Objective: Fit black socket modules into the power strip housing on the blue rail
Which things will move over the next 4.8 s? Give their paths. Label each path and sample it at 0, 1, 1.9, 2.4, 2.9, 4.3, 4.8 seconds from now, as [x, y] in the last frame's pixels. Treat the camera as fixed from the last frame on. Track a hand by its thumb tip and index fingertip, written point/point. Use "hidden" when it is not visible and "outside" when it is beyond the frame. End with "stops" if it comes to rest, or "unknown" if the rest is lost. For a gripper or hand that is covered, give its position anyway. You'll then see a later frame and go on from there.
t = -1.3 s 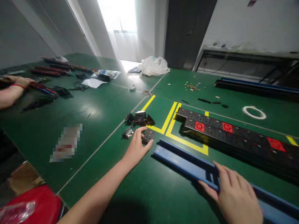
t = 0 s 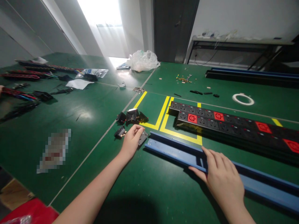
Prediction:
black socket module: [143, 138] [147, 137] [152, 140] [171, 147] [176, 147] [194, 156] [194, 156]
black socket module: [121, 133] [121, 133] [121, 133] [121, 133] [123, 129] [142, 135] [142, 136]
long blue power strip housing: [222, 169] [222, 170] [223, 169] [225, 171] [225, 171] [225, 171] [230, 174]
left hand: [143, 128]/[144, 131] [146, 129]/[149, 126] [153, 138]/[150, 134] [157, 143]/[158, 146] [135, 132]/[120, 121] [148, 137]/[147, 129] [144, 133]/[146, 126]
right hand: [191, 166]/[205, 149] [191, 166]/[205, 149] [191, 166]/[205, 149] [191, 166]/[203, 147] [167, 168]/[167, 150] [192, 162]/[201, 146] [187, 160]/[200, 148]

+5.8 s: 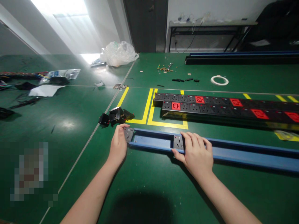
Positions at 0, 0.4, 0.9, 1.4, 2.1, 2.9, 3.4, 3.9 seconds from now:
black socket module: [178, 142] [178, 142] [178, 142] [178, 141] [180, 142] [185, 141] stops
black socket module: [128, 134] [128, 134] [136, 136] [138, 136] [155, 138] [173, 139] stops
black socket module: [129, 115] [129, 115] [129, 115] [129, 115] [129, 115] [129, 115] [130, 121] [127, 127]
left hand: [121, 128]/[128, 127] [120, 128]/[129, 129] [138, 135]/[137, 124] [135, 133]/[131, 140] [134, 134]/[142, 136] [131, 119]/[129, 108] [131, 126]/[131, 122] [132, 126]/[127, 121]
right hand: [173, 146]/[183, 134] [173, 146]/[183, 134] [173, 146]/[183, 134] [173, 146]/[183, 134] [155, 158]/[150, 141] [161, 157]/[164, 140] [163, 154]/[162, 141] [163, 154]/[163, 140]

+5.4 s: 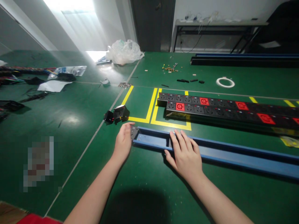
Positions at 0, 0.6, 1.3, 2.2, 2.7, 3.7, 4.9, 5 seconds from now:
black socket module: hidden hidden hidden [188, 144] [189, 145] [189, 145] [198, 146] [198, 147]
black socket module: [134, 133] [137, 133] [140, 135] [164, 139] hidden hidden hidden hidden
black socket module: [119, 114] [119, 114] [119, 114] [119, 114] [119, 114] [125, 123] [132, 132] [131, 133]
black socket module: [125, 113] [125, 113] [125, 113] [125, 113] [125, 111] [133, 110] stops
left hand: [128, 125]/[135, 124] [134, 128]/[137, 123] [141, 132]/[137, 138] [133, 128]/[140, 130] [129, 117]/[122, 107] [134, 125]/[128, 116] [128, 125]/[131, 122] [124, 125]/[132, 125]
right hand: [167, 149]/[171, 132] [167, 149]/[171, 133] [167, 149]/[171, 132] [154, 154]/[156, 138] [156, 153]/[157, 139] [154, 154]/[156, 139] [165, 141]/[167, 130] [165, 142]/[167, 130]

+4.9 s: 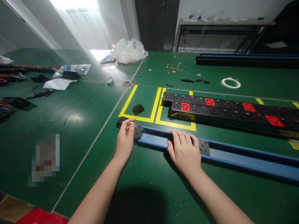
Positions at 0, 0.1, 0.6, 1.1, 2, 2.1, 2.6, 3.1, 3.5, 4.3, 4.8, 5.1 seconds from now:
black socket module: [137, 131] [136, 132] [136, 132] [138, 132] [146, 134] [147, 134] [161, 137] [164, 138] [165, 138] hidden hidden hidden
black socket module: [125, 123] [125, 123] [125, 123] [125, 123] [125, 123] [125, 123] [125, 123] [131, 125] [133, 129] [135, 132] [132, 129] [130, 130]
left hand: [133, 124]/[136, 121] [129, 124]/[137, 125] [129, 122]/[139, 125] [131, 126]/[140, 125] [148, 134]/[142, 139] [149, 134]/[143, 138] [142, 132]/[141, 129] [135, 129]/[130, 123] [136, 128]/[132, 128] [140, 130]/[140, 127] [135, 129]/[133, 125] [138, 129]/[130, 127]
right hand: [170, 142]/[172, 130] [170, 142]/[172, 130] [170, 141]/[172, 130] [169, 142]/[172, 130] [169, 142]/[172, 130] [169, 142]/[172, 130] [160, 152]/[157, 136] [162, 148]/[162, 137] [162, 148]/[163, 137] [162, 149]/[163, 134] stops

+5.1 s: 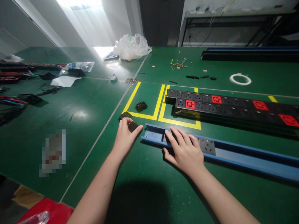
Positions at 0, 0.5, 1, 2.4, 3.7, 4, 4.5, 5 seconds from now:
black socket module: [209, 147] [209, 147] [209, 147] [209, 147] [213, 148] [213, 148] [215, 148] [227, 151]
black socket module: [200, 144] [200, 144] [200, 144] [200, 144] [200, 144] [200, 144] [202, 145] [214, 148]
black socket module: hidden hidden hidden hidden [189, 140] [189, 140] [192, 142] [202, 145]
black socket module: [133, 127] [135, 125] [138, 127] [145, 130] [162, 135] [162, 134] [164, 135] hidden
black socket module: [125, 116] [125, 116] [125, 116] [125, 116] [125, 116] [126, 117] [132, 123] [133, 125]
left hand: [141, 126]/[133, 124] [137, 122]/[134, 121] [139, 125]/[141, 120] [144, 127]/[143, 120] [138, 125]/[139, 122] [135, 121]/[123, 110] [137, 121]/[133, 115] [138, 122]/[135, 119]
right hand: [167, 147]/[167, 132] [167, 147]/[167, 131] [167, 147]/[167, 131] [167, 147]/[166, 132] [161, 148]/[159, 129] [160, 145]/[159, 130] [160, 148]/[157, 135] [161, 148]/[165, 138]

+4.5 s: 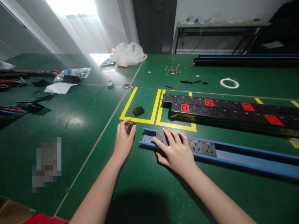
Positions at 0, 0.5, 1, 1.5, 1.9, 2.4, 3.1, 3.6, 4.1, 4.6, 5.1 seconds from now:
black socket module: [210, 149] [221, 151] stops
black socket module: [198, 146] [209, 149] stops
black socket module: [188, 144] [198, 146] stops
black socket module: [130, 128] [131, 130] [136, 131] [137, 132] [138, 134] [137, 134] [138, 133] [138, 133] [138, 134] [145, 135] [156, 138]
left hand: [135, 126]/[130, 120] [136, 127]/[133, 124] [138, 129]/[135, 122] [137, 129]/[139, 128] [132, 125]/[139, 127] [128, 125]/[138, 128] [133, 128]/[138, 127] [133, 128]/[138, 127] [133, 127]/[139, 127] [148, 136]/[145, 124] [151, 137]/[150, 142]
right hand: [159, 152]/[155, 139] [159, 152]/[163, 142] [159, 152]/[163, 141] [159, 152]/[163, 142] [160, 152]/[163, 142] [160, 152]/[163, 142] [160, 151]/[163, 142] [160, 151]/[163, 142] [160, 151]/[162, 142] [160, 150]/[162, 139] [158, 151]/[164, 130]

